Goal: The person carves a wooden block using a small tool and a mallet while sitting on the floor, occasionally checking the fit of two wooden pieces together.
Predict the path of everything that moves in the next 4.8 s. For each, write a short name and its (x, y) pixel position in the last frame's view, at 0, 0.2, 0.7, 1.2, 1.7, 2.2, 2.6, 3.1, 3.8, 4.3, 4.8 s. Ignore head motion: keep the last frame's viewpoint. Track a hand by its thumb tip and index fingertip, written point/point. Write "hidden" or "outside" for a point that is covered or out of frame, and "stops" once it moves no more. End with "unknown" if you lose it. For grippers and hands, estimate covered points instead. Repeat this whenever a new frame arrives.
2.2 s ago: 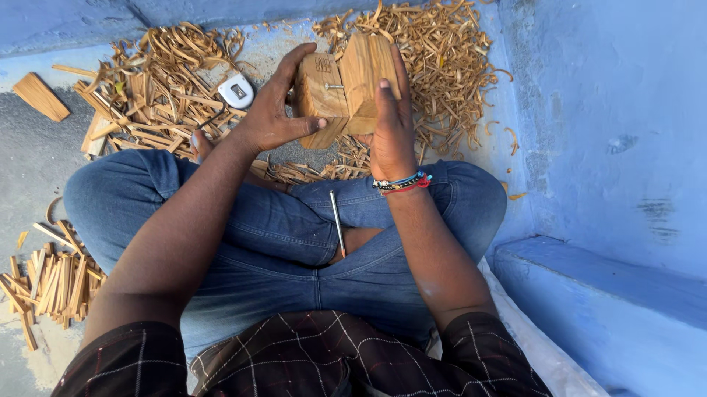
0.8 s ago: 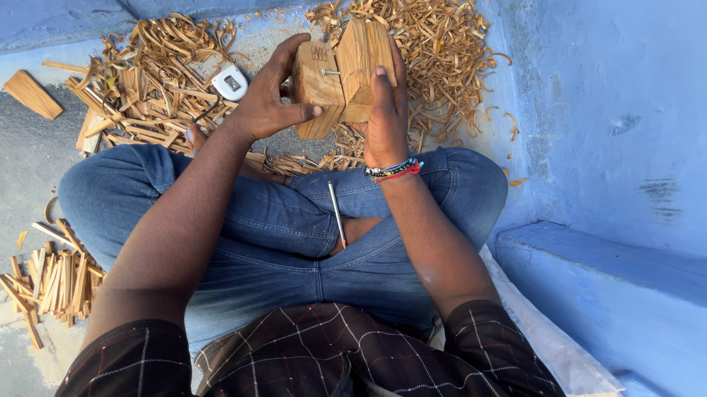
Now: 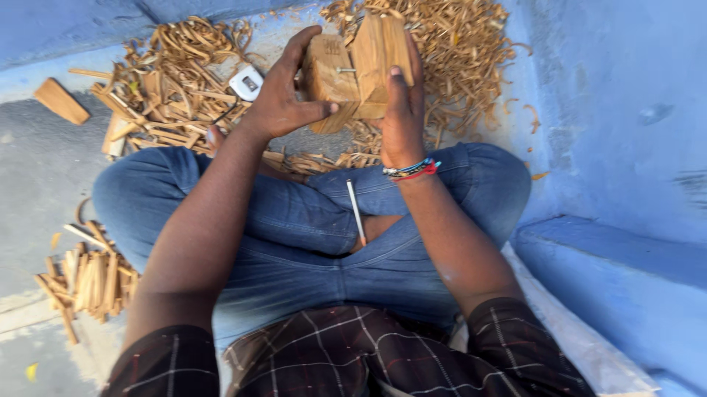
wooden block with protruding screw: (381, 62) (376, 63) (377, 101) (382, 78) (375, 78) (373, 78) (375, 78) (370, 69) (367, 85) (368, 90) (364, 96)
wooden block with stamped mark: (330, 81) (326, 76) (335, 98) (332, 83) (324, 85) (323, 86) (326, 87) (321, 80) (327, 94) (324, 92) (321, 90)
left hand: (334, 111)/(314, 26) (329, 110)/(309, 25) (335, 124)/(316, 65) (330, 127)/(317, 37) (327, 127)/(312, 33) (326, 128)/(312, 35) (328, 128)/(314, 35) (318, 112)/(302, 23) (347, 127)/(305, 41) (349, 128)/(312, 42) (306, 77)/(302, 47)
right hand: (394, 68)/(406, 28) (392, 79)/(403, 44) (402, 99)/(388, 76) (398, 90)/(406, 51) (391, 87)/(400, 46) (389, 89)/(398, 48) (391, 88)/(400, 45) (368, 112)/(402, 44) (381, 84)/(385, 44) (402, 76)/(379, 57) (379, 97)/(386, 49)

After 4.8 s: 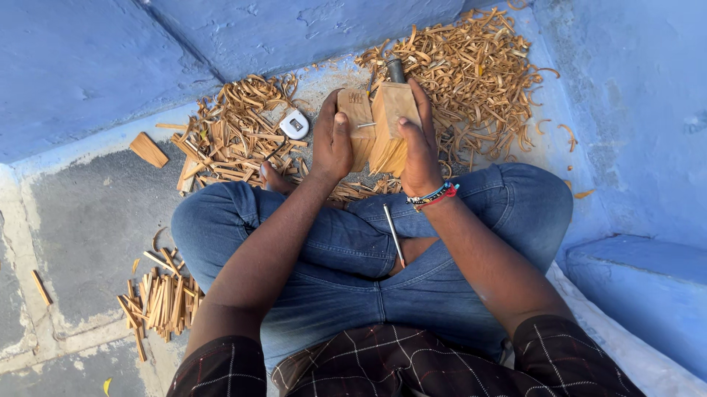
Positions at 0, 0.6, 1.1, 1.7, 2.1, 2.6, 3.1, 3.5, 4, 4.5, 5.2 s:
wooden block with protruding screw: (393, 125) (393, 126) (398, 116) (411, 104) (390, 122) (403, 131) (413, 132) (406, 138) (407, 148) (408, 130) (409, 139)
wooden block with stamped mark: (356, 124) (354, 117) (360, 120) (373, 125) (356, 126) (380, 137) (386, 156) (382, 159) (381, 158) (387, 155) (384, 152)
left hand: (342, 114)/(340, 90) (345, 112)/(338, 84) (352, 118)/(344, 86) (367, 131)/(360, 92) (344, 114)/(341, 99) (360, 107)/(368, 118) (397, 175)/(379, 150) (400, 181)/(366, 154) (394, 186)/(363, 155) (397, 190)/(365, 141) (393, 185)/(368, 149)
right hand: (406, 124)/(411, 83) (405, 122)/(412, 79) (418, 111)/(417, 71) (427, 106)/(429, 70) (406, 112)/(404, 78) (412, 121)/(417, 88) (419, 116)/(419, 95) (410, 121)/(410, 100) (410, 130)/(410, 110) (413, 116)/(412, 93) (414, 128)/(414, 102)

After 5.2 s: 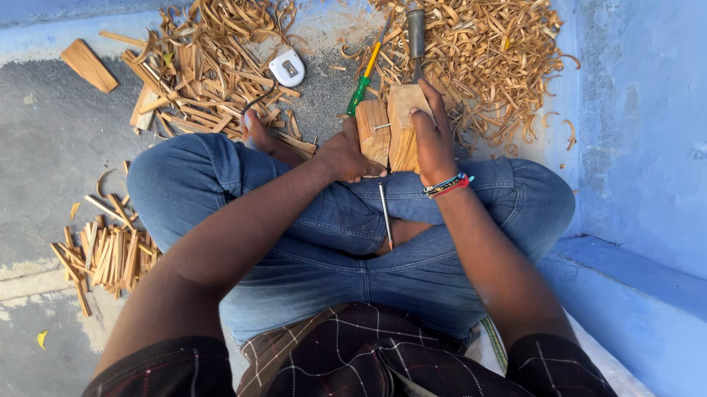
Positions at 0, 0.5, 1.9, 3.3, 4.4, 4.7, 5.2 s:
wooden block with protruding screw: (407, 126) (400, 96) (387, 127) (310, 81) (333, 27) (327, 0) outside
wooden block with stamped mark: (373, 133) (378, 132) (351, 79) stops
green and yellow screwdriver: (368, 71) (368, 71) hidden (352, 88) (370, 55) (362, 91) (357, 93)
left hand: (381, 174)/(355, 128) (382, 170)/(354, 126) (379, 85)/(366, 82) (319, 82)/(319, 33) (311, 47)/outside (311, 21)/outside (313, 19)/outside
right hand: (415, 116)/(418, 84) (409, 82)/(412, 57) (426, 88)/(382, 94) (352, 109)/(352, 108) (363, 82)/(359, 76) (369, 118)/(363, 108) (366, 121)/(360, 106)

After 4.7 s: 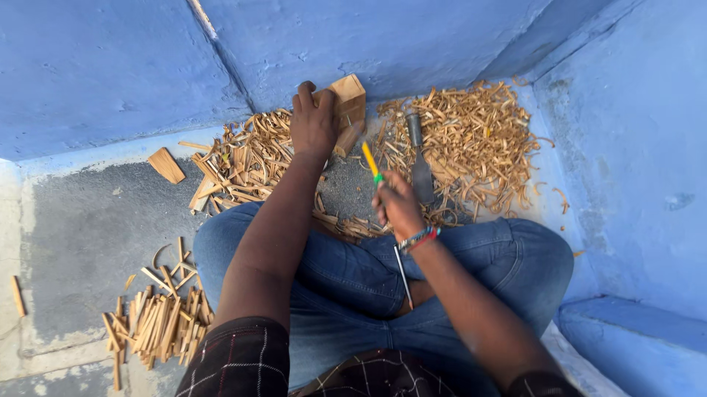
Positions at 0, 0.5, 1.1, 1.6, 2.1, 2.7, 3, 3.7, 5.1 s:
green and yellow screwdriver: (373, 167) (370, 168) (366, 169) (366, 169) (369, 168) (364, 169) (366, 166) (370, 173) (363, 185)
left hand: (335, 120)/(332, 98) (337, 119)/(315, 93) (346, 123)/(354, 123) (348, 120)/(356, 121) (352, 119)/(364, 121) (352, 117)/(360, 118) (360, 118)/(367, 117) (351, 111)/(361, 122) (354, 117)/(357, 129)
right hand: (380, 186)/(375, 179) (378, 188)/(373, 178) (371, 188)/(367, 181) (372, 189)/(368, 183) (375, 187)/(365, 181) (373, 184)/(353, 176) (370, 181)/(356, 175) (375, 178)/(365, 171) (364, 181)/(358, 186)

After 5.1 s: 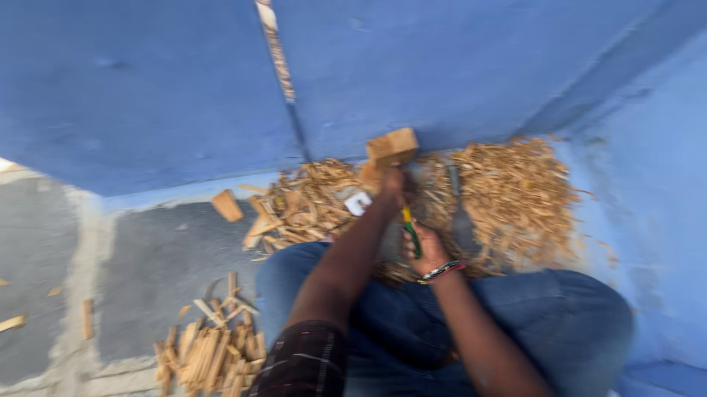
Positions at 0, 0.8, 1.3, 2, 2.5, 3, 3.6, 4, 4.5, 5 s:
wooden block with protruding screw: (392, 149) (392, 149) (407, 147) (392, 147) (397, 143) (399, 140) (404, 141) (404, 141) (400, 146) (406, 175)
green and yellow screwdriver: (409, 224) (410, 208) (410, 208) (418, 207) (421, 205) (426, 196) (423, 205) (421, 203) (432, 197) (468, 199)
left hand: (400, 162)/(403, 172) (403, 160)/(405, 167) (395, 152)/(393, 134) (384, 161)/(371, 137) (401, 159)/(382, 134) (406, 155)/(384, 132) (408, 157)/(387, 131) (404, 158)/(387, 132) (407, 153)/(384, 135) (411, 167)/(393, 161)
right hand: (410, 219)/(404, 224) (404, 220)/(402, 220) (415, 215)/(397, 214) (434, 218)/(419, 207) (431, 213)/(416, 219) (434, 210)/(435, 207) (437, 215)/(415, 216) (425, 219)/(417, 225) (439, 210)/(444, 211) (497, 206)/(495, 201)

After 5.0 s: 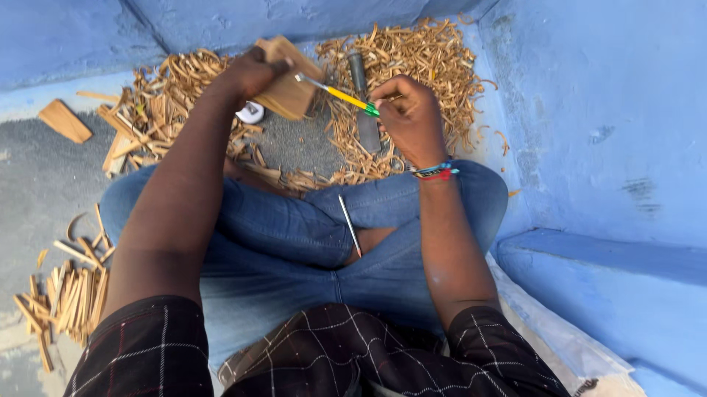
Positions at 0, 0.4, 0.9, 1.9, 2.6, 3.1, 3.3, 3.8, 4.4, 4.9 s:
wooden block with protruding screw: (287, 79) (318, 147) (319, 144) (320, 151) (318, 151) (308, 158) (311, 154) (320, 144) (330, 132) (312, 157)
green and yellow screwdriver: (348, 98) (343, 134) (327, 112) hidden hidden (303, 96) (308, 92) (280, 112) (245, 136) (264, 124)
left hand: (288, 66)/(269, 62) (322, 132)/(325, 124) (312, 139)/(312, 134) (314, 139)/(317, 130) (318, 143)/(318, 136) (323, 144)/(326, 134) (321, 147)/(325, 141) (324, 145)/(329, 145) (322, 146)/(328, 150) (323, 140)/(329, 148)
right hand: (380, 104)/(378, 98) (362, 127)/(353, 115) (327, 84)/(328, 50) (287, 97)/(265, 63) (291, 98)/(273, 90) (274, 98)/(293, 96) (270, 91)/(303, 100) (241, 98)/(245, 111) (207, 150)/(243, 141) (247, 94)/(261, 118)

